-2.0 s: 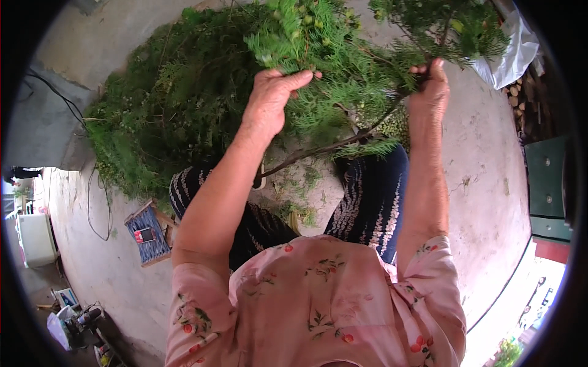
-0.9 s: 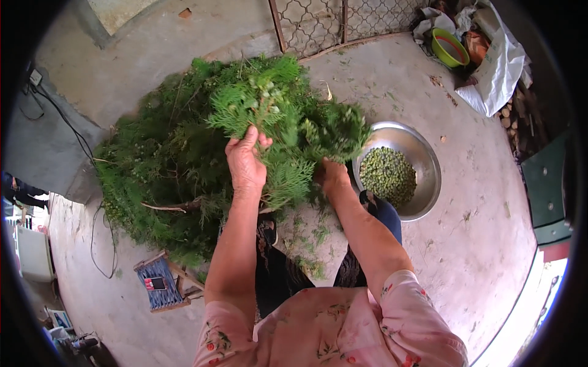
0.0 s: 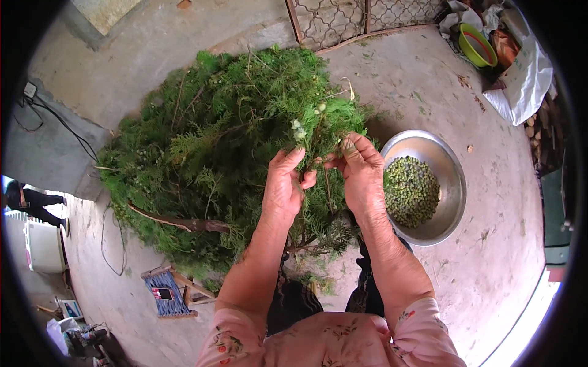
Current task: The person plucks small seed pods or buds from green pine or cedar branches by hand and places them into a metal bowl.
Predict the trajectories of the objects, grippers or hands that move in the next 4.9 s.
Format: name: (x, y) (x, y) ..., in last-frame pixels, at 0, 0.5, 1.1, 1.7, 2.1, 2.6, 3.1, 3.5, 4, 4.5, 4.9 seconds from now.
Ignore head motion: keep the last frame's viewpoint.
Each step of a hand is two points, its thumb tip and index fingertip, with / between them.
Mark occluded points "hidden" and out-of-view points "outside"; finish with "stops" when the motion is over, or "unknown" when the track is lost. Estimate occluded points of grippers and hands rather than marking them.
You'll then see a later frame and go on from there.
green cedar branch with seed pods: (314, 161) (311, 160) (307, 160) (299, 164) (298, 164) (304, 161) (306, 160) (310, 163) (311, 165) (308, 165) (313, 166)
left hand: (297, 147)/(302, 148) (293, 151)/(306, 153) (302, 156)/(305, 160) (306, 154)/(298, 151) (307, 156)/(301, 154) (306, 158)/(302, 152) (305, 158)/(302, 156) (309, 161)/(300, 150) (314, 166)/(304, 148) (315, 170)/(308, 154) (320, 171)/(312, 153)
right hand: (344, 143)/(340, 137) (332, 152)/(329, 140) (328, 154)/(329, 148) (334, 137)/(331, 134) (326, 140)/(321, 144) (312, 147)/(313, 150) (329, 146)/(325, 155) (331, 144)/(332, 140) (349, 133)/(333, 146) (318, 160)/(317, 151) (344, 136)/(340, 142)

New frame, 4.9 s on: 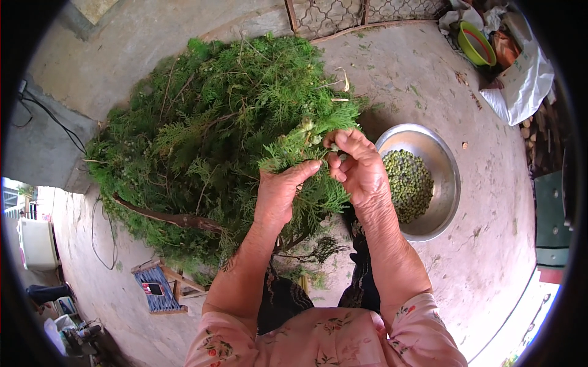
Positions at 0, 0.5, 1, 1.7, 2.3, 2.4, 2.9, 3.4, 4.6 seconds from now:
green cedar branch with seed pods: (307, 160) (309, 155) (312, 160) (311, 169) (328, 174) (326, 175) (338, 198) (313, 256) (313, 258)
left hand: (314, 165)/(305, 146) (316, 158)/(307, 146) (303, 153)/(294, 142) (303, 155)/(303, 150) (322, 169)/(321, 159) (322, 173)/(322, 158) (335, 217)/(349, 206) (317, 278)/(326, 274) (321, 285)/(329, 282)
right hand: (341, 129)/(337, 135) (320, 144)/(318, 141) (335, 142)/(330, 141) (432, 142)/(426, 136) (442, 154)/(439, 148) (446, 148)/(441, 143) (369, 178)/(354, 187) (334, 270)/(332, 255) (359, 251)/(351, 255)

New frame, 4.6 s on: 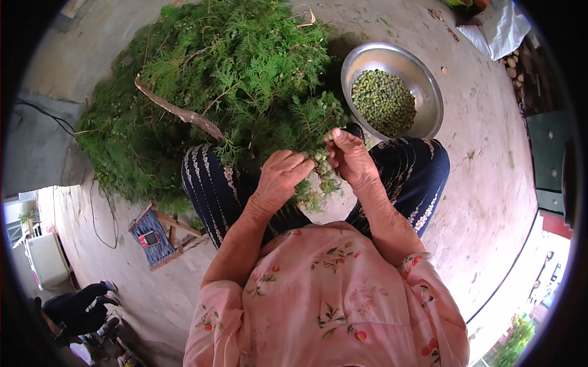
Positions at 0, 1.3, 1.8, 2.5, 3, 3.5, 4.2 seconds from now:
green cedar branch with seed pods: (289, 142) (304, 137) (304, 134) (305, 136) (308, 136) (305, 138) (303, 141)
left hand: (303, 172)/(310, 165) (308, 152)/(305, 141) (316, 162)/(310, 151) (307, 157)/(308, 147) (311, 157)/(315, 144) (308, 156)/(315, 146) (307, 144)/(307, 139)
right hand: (336, 130)/(329, 139) (332, 154)/(331, 148) (318, 157)/(323, 141) (345, 144)/(345, 135) (326, 153)/(326, 143) (324, 152)/(325, 147) (326, 144)/(321, 138)

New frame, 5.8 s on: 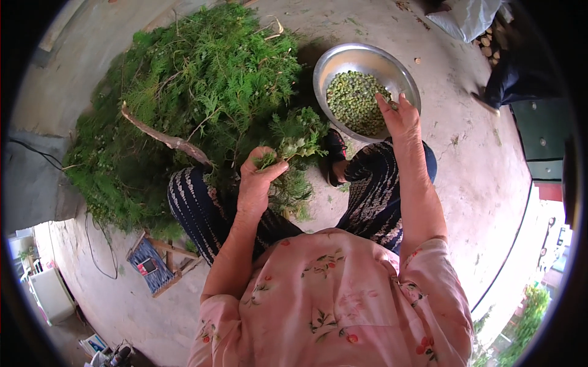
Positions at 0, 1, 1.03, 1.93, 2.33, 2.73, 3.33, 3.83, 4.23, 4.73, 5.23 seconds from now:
green cedar branch with seed pods: (285, 151) (279, 157) (280, 157) (287, 166) (283, 168) (296, 161) (288, 166) (293, 158) (285, 166) (283, 159) (283, 155)
left hand: (284, 162)/(276, 156) (290, 175)/(287, 168) (290, 175)/(287, 168) (285, 173)/(286, 168) (277, 166)/(277, 164) (283, 175)/(279, 176) (283, 168)/(280, 173) (293, 179)/(287, 168) (286, 176)/(284, 171) (281, 167)/(282, 162) (284, 163)/(283, 159)
right hand: (401, 95)/(394, 89) (302, 170)/(298, 156) (301, 170)/(298, 157) (305, 155)/(298, 166) (292, 166)/(290, 161) (295, 173)/(294, 166) (288, 169)/(282, 172) (298, 155)/(295, 155) (296, 158)/(291, 158) (301, 144)/(291, 148) (296, 154)/(296, 160)

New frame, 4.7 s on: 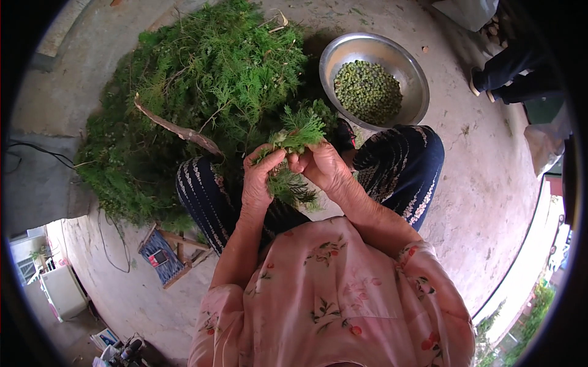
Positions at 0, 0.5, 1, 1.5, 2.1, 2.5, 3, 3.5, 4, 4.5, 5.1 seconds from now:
green cedar branch with seed pods: (287, 147) (287, 143) (283, 143) (283, 143) (278, 143) (271, 138) (273, 139) (281, 142) (279, 141) (281, 148) (288, 144)
left hand: (284, 154)/(286, 150) (288, 150)/(287, 147) (279, 153)/(279, 148) (280, 150)/(277, 144) (267, 145)/(276, 144) (258, 138)/(265, 131) (264, 148)/(265, 130) (271, 145)/(275, 128) (280, 145)/(276, 141) (295, 151)/(292, 154) (297, 155)/(294, 154)
right hand: (304, 131)/(294, 136) (300, 141)/(300, 148) (289, 151)/(293, 147) (290, 143)/(288, 148) (304, 125)/(300, 128) (397, 86)/(391, 84) (322, 116)/(315, 118) (282, 137)/(278, 143) (329, 119)/(324, 118) (302, 148)/(299, 137) (370, 94)/(365, 92)

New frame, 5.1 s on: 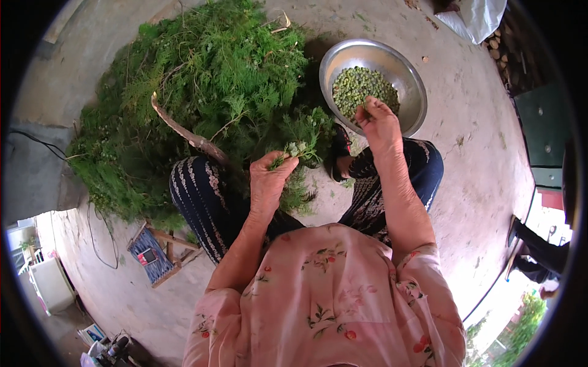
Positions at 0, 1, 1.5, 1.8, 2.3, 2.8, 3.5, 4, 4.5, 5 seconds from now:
green cedar branch with seed pods: (285, 149) (276, 152) (274, 155) (277, 155) (279, 156) (243, 135) (232, 116) (220, 126) (217, 134) (217, 122)
left hand: (294, 161)/(291, 159) (293, 167)/(287, 163) (296, 172)/(292, 168) (292, 170)/(291, 167) (277, 164)/(277, 159) (183, 112)/(197, 114) (157, 80)/(171, 83) (141, 92)/(150, 94) (130, 95)/(137, 94) (132, 88)/(142, 89)
right hand: (369, 102)/(365, 100) (291, 169)/(290, 145) (296, 165)/(294, 157) (308, 145)/(305, 146) (327, 129)/(320, 136) (405, 91)/(400, 93) (274, 129)/(272, 118) (261, 117)/(259, 114) (271, 83)/(266, 87) (281, 108)/(279, 112)

